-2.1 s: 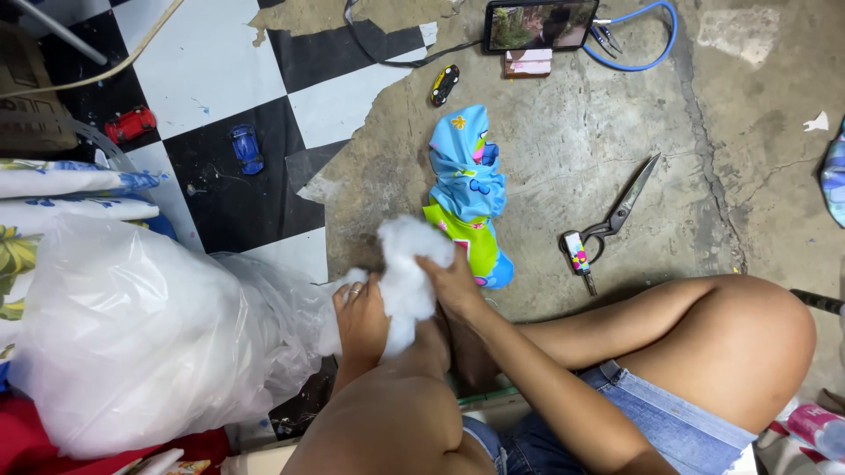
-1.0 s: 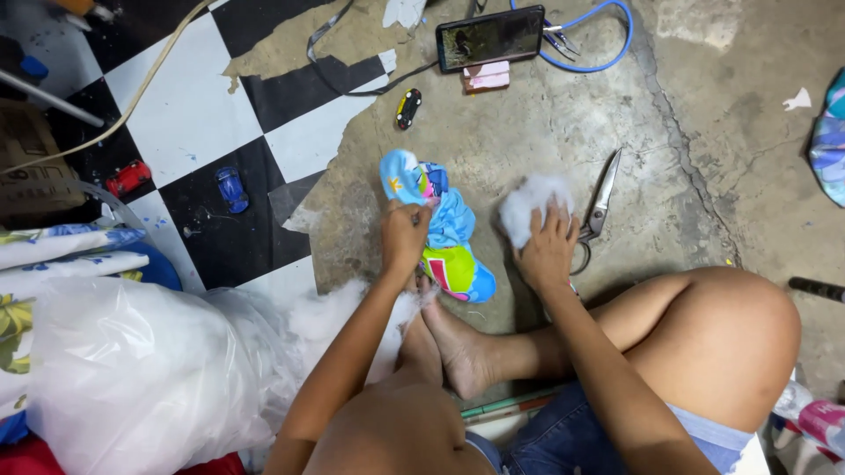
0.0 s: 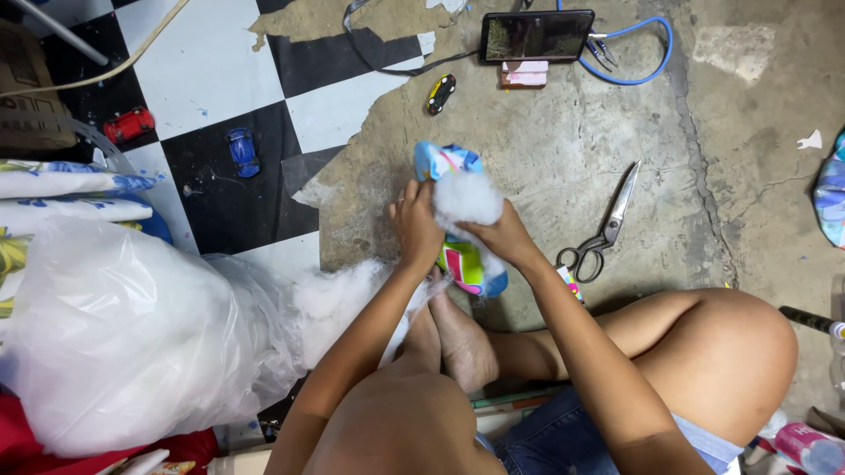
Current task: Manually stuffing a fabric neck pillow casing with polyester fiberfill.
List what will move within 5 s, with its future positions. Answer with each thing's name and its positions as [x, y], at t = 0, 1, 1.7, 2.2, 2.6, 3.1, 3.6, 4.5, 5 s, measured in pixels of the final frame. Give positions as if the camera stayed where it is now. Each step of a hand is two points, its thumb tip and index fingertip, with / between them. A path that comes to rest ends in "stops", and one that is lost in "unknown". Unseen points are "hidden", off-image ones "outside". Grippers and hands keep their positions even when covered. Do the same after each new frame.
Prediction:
blue and green neck pillow casing: [457, 244] [456, 242] [452, 208] [460, 215] [457, 197] [472, 214] [463, 199] [473, 208] [466, 200]
clump of white fiberfill: [467, 201] [493, 205] [473, 214] [489, 227] [455, 213] [501, 209] [472, 216] hidden hidden
left hand: [443, 206]/[436, 190] [466, 209]/[463, 199] [458, 212]/[446, 191] [472, 238]/[463, 201] [450, 206]/[429, 182] [484, 243]/[472, 203] [458, 217]/[444, 188] [477, 231]/[469, 201] [462, 208]/[441, 190]
right hand: [458, 227]/[464, 196] [471, 220]/[494, 188] [460, 221]/[470, 208] [488, 217]/[498, 198] [459, 221]/[473, 183] [499, 192]/[508, 196] [474, 223]/[479, 204] [486, 224]/[488, 198] [498, 95]/[516, 41]

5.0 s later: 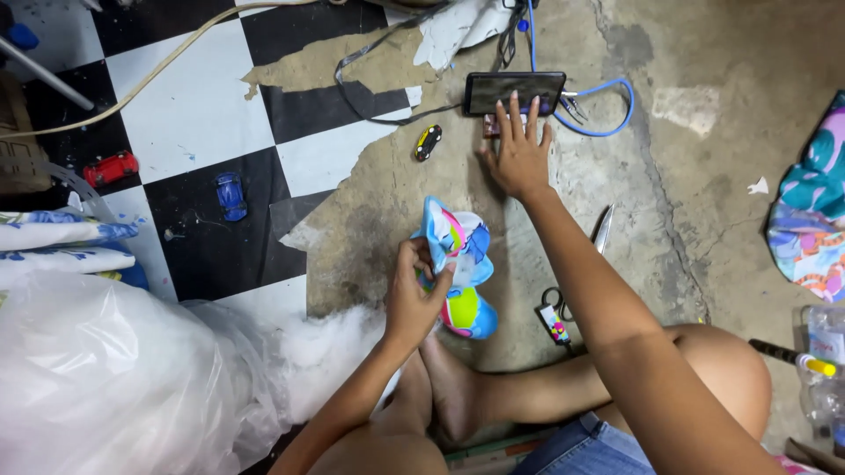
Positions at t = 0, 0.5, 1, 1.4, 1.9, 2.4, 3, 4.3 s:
blue and green neck pillow casing: [457, 259] [455, 266] [485, 273] [494, 251] [464, 257] [476, 266] [467, 265] [487, 290]
left hand: [453, 266]/[432, 247] [446, 258]/[432, 255] [510, 320]/[508, 317] [459, 245]/[457, 245] [445, 234]/[442, 270] [446, 237]/[447, 264] [435, 235]/[443, 254] [486, 264]/[502, 260]
right hand: [482, 151]/[498, 104] [482, 251]/[469, 224] [471, 241]/[483, 226] [492, 270]/[502, 256] [498, 265]/[481, 253] [523, 253]/[524, 250] [534, 254]/[522, 256] [446, 342]/[475, 335]

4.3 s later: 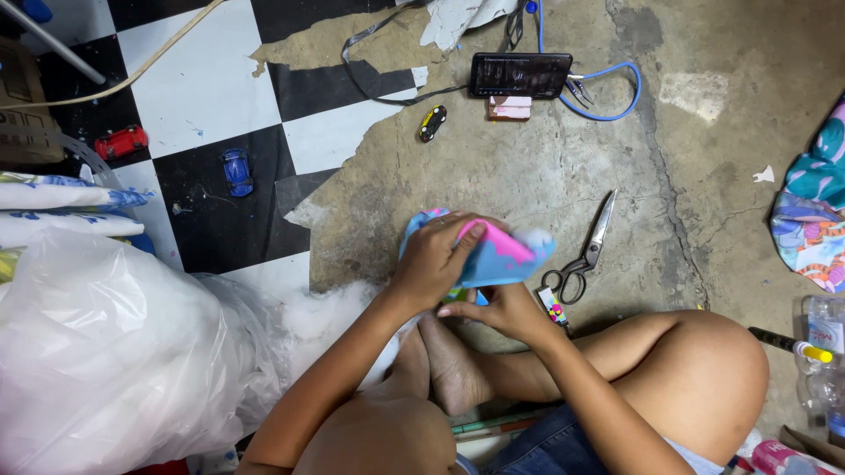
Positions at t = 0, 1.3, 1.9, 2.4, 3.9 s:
blue and green neck pillow casing: [483, 256] [492, 245] [477, 245] [474, 286] [515, 319]
left hand: [482, 227]/[498, 225] [457, 238]/[458, 206] [446, 217]/[461, 215] [466, 210]/[480, 227] [505, 290]/[502, 295]
right hand: [443, 309]/[471, 303] [455, 268]/[462, 248] [450, 284]/[467, 276] [472, 268]/[485, 241] [455, 321]/[464, 320]

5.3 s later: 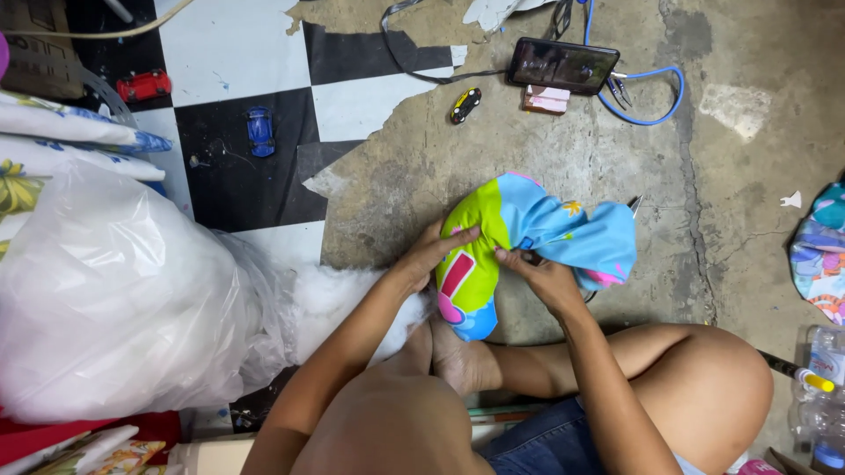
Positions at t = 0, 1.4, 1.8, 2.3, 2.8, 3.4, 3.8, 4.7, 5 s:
blue and green neck pillow casing: [522, 235] [523, 243] [516, 231] [518, 230] [501, 243] [537, 215] [554, 202] [550, 202] [548, 199]
left hand: [483, 233]/[476, 225] [485, 213]/[483, 237] [490, 214]/[485, 188] [492, 221]/[486, 223] [474, 207]/[475, 225] [485, 233]/[478, 228] [485, 238]/[484, 236] [495, 250]/[481, 223] [482, 243]/[478, 229]
right hand: [488, 251]/[509, 260] [481, 274]/[492, 250] [476, 245]/[485, 236] [475, 241]/[494, 236] [479, 275]/[482, 275] [498, 221]/[507, 267] [529, 206]/[523, 222] [504, 218]/[503, 232] [504, 216]/[507, 221]

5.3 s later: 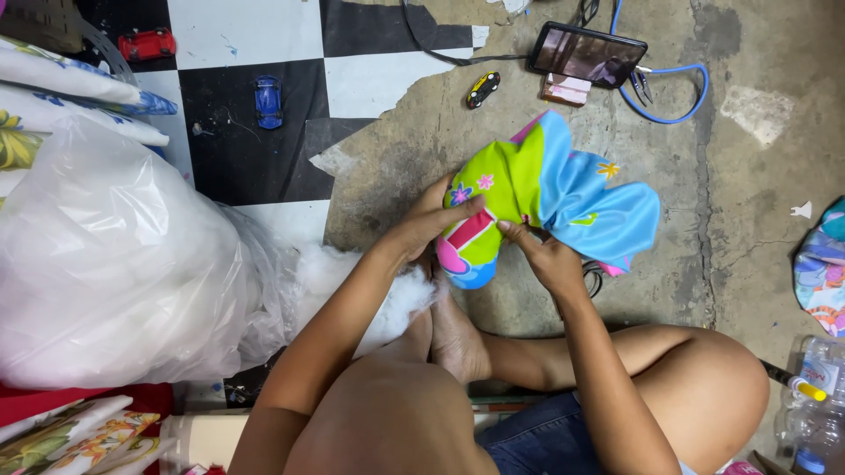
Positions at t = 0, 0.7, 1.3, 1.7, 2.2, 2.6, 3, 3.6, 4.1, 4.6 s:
blue and green neck pillow casing: [539, 198] [542, 205] [513, 210] [501, 193] [501, 193] [501, 193] [501, 193] [492, 198] [491, 197] [495, 217]
clump of white fiberfill: hidden hidden hidden hidden [380, 286] [434, 270] [640, 240] [604, 208] [614, 262] [526, 220]
left hand: [487, 202]/[484, 182] [496, 206]/[489, 198] [502, 248]/[490, 211] [365, 204]/[375, 180] [400, 316]/[363, 242] [384, 287]/[388, 266] [397, 292]/[387, 235] [527, 183]/[545, 184] [554, 184]/[550, 169] [525, 210]/[538, 198]
right hand: [496, 222]/[514, 214] [515, 196]/[528, 181] [509, 220]/[513, 228] [370, 322]/[377, 253] [366, 278]/[383, 248] [466, 248]/[470, 240] [681, 232]/[666, 223] [583, 240]/[604, 208] [631, 265]/[622, 252] [520, 226]/[543, 203]

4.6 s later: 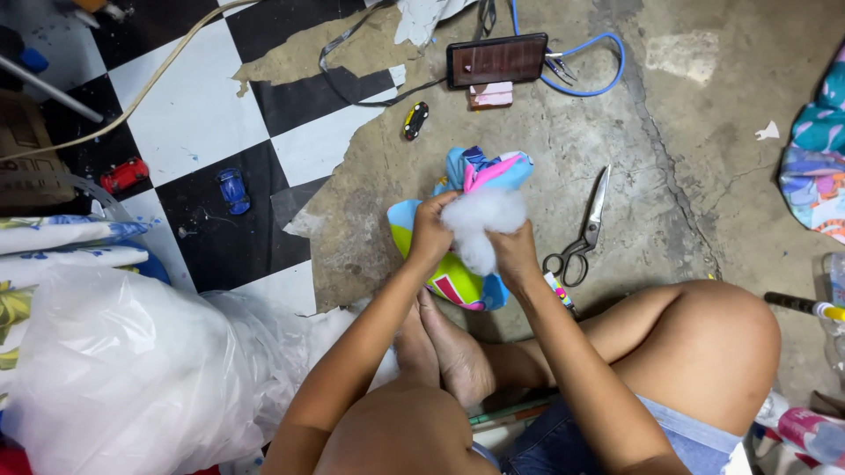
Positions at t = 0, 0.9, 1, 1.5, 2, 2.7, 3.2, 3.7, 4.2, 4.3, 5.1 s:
blue and green neck pillow casing: [457, 227] [468, 205] [460, 218] [463, 211] [473, 216] [458, 214] [455, 216] [472, 211] [471, 232] [473, 243] [485, 247]
clump of white fiberfill: [482, 222] [462, 224] [476, 229] [446, 207] hidden hidden hidden hidden hidden hidden hidden
left hand: [468, 213]/[473, 199] [451, 216]/[444, 192] [465, 226]/[463, 198] [449, 219]/[431, 188] [469, 228]/[456, 194] [477, 224]/[467, 203] [412, 175]/[423, 182] [414, 197]/[409, 161] [436, 222]/[442, 228] [449, 229]/[453, 224] [438, 222]/[437, 218]
right hand: [477, 228]/[493, 201] [471, 217]/[473, 210] [482, 217]/[492, 213] [450, 223]/[468, 201] [482, 210]/[492, 203] [454, 227]/[458, 224] [409, 244]/[440, 250] [442, 224]/[451, 224] [425, 260]/[456, 264] [413, 281]/[442, 267] [429, 257]/[463, 280]

